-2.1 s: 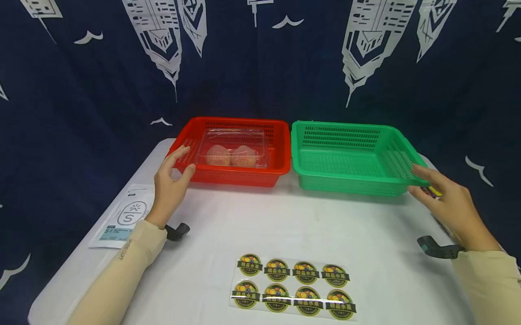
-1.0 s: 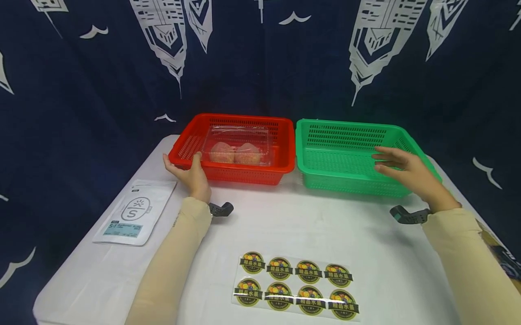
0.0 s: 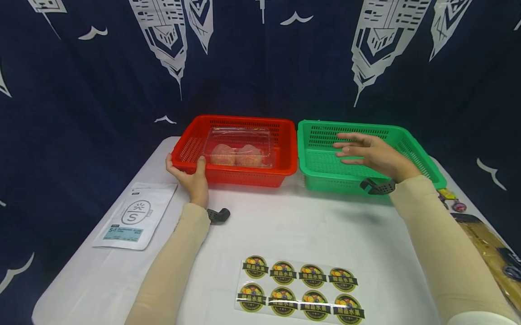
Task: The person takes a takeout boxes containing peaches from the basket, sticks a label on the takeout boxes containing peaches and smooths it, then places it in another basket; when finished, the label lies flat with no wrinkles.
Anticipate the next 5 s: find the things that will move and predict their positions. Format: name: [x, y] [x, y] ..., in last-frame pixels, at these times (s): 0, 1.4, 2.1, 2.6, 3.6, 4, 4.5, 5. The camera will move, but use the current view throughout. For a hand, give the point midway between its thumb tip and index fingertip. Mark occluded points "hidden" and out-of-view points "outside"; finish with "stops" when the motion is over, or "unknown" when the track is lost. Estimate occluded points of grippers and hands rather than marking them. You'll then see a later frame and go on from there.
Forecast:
right hand: [344, 144] [300, 127] [286, 120] [278, 126] [267, 147] [266, 149] [270, 138] [269, 126]

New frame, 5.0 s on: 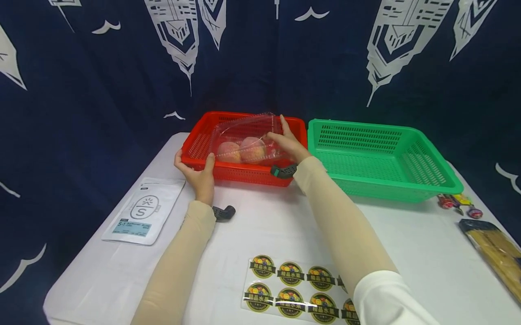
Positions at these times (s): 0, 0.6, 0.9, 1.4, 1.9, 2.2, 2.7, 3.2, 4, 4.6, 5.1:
clear plastic takeout box with two peaches: [245, 142] [256, 135] [265, 130] [280, 122] [293, 121] [300, 124] [310, 136] [315, 147] [324, 179] [318, 205] [315, 216]
right hand: [280, 125] [288, 114] [297, 105] [317, 98] [337, 103] [344, 110] [358, 125] [366, 136] [379, 168] [373, 194] [368, 206]

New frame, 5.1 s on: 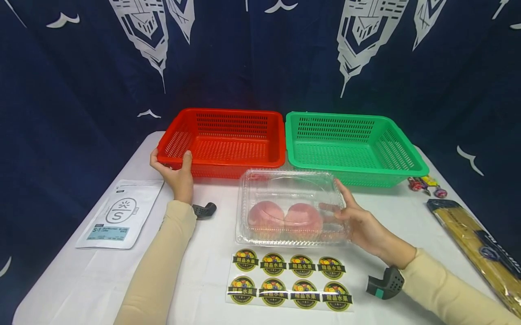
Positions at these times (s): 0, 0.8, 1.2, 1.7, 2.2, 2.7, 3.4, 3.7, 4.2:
left hand: [178, 149] [178, 149] [178, 149] [177, 149] [177, 138] [217, 137] [226, 186] [230, 223] [231, 250]
right hand: [342, 195] [339, 194] [337, 191] [337, 188] [338, 185] [333, 190] [313, 208] [295, 227] [271, 253]

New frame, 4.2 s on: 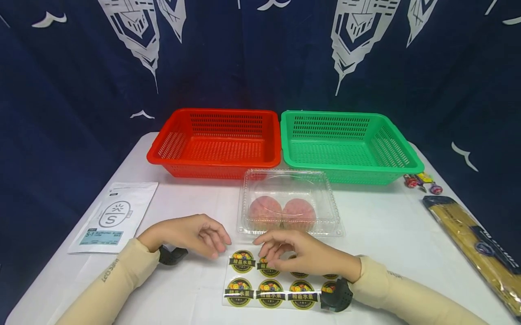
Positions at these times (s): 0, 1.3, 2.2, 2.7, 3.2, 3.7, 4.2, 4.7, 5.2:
round black and yellow fruit label: [242, 261] [244, 261] [247, 265] [252, 264] [259, 258] [268, 235] [280, 208] [289, 189] [289, 189]
left hand: [227, 252] [244, 268] [239, 267] [239, 258] [239, 215] [243, 191] [249, 188] [252, 188] [255, 191]
right hand: [268, 254] [249, 257] [261, 266] [264, 264] [267, 255] [277, 235] [291, 207] [300, 190] [298, 189]

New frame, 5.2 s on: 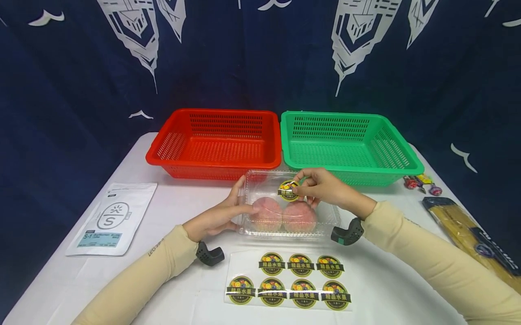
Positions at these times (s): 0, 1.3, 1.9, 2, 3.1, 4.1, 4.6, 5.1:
clear plastic takeout box with two peaches: [289, 206] [289, 206] [289, 206] [289, 206] [289, 206] [292, 209] [295, 210] [303, 211]
round black and yellow fruit label: [290, 190] [288, 193] [291, 196] [291, 196] [291, 196] [292, 197] [295, 198] [303, 195]
right hand: [298, 190] [296, 194] [311, 181] [314, 176] [434, 131] [423, 162] stops

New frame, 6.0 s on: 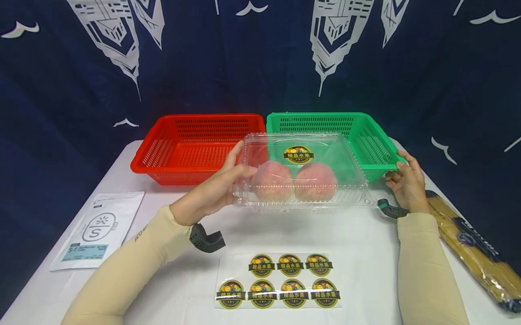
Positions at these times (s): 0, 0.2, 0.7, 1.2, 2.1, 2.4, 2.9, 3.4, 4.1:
clear plastic takeout box with two peaches: [300, 171] [307, 162] [322, 144] [326, 136] [332, 132] [329, 135] [326, 140] [325, 143] [328, 144]
round black and yellow fruit label: [299, 155] [306, 146] [319, 128] [325, 120] [330, 118] [327, 121] [325, 129] [324, 132] [328, 132]
left hand: [254, 154] [261, 146] [278, 129] [287, 121] [298, 121] [297, 123] [298, 127] [299, 129] [303, 124]

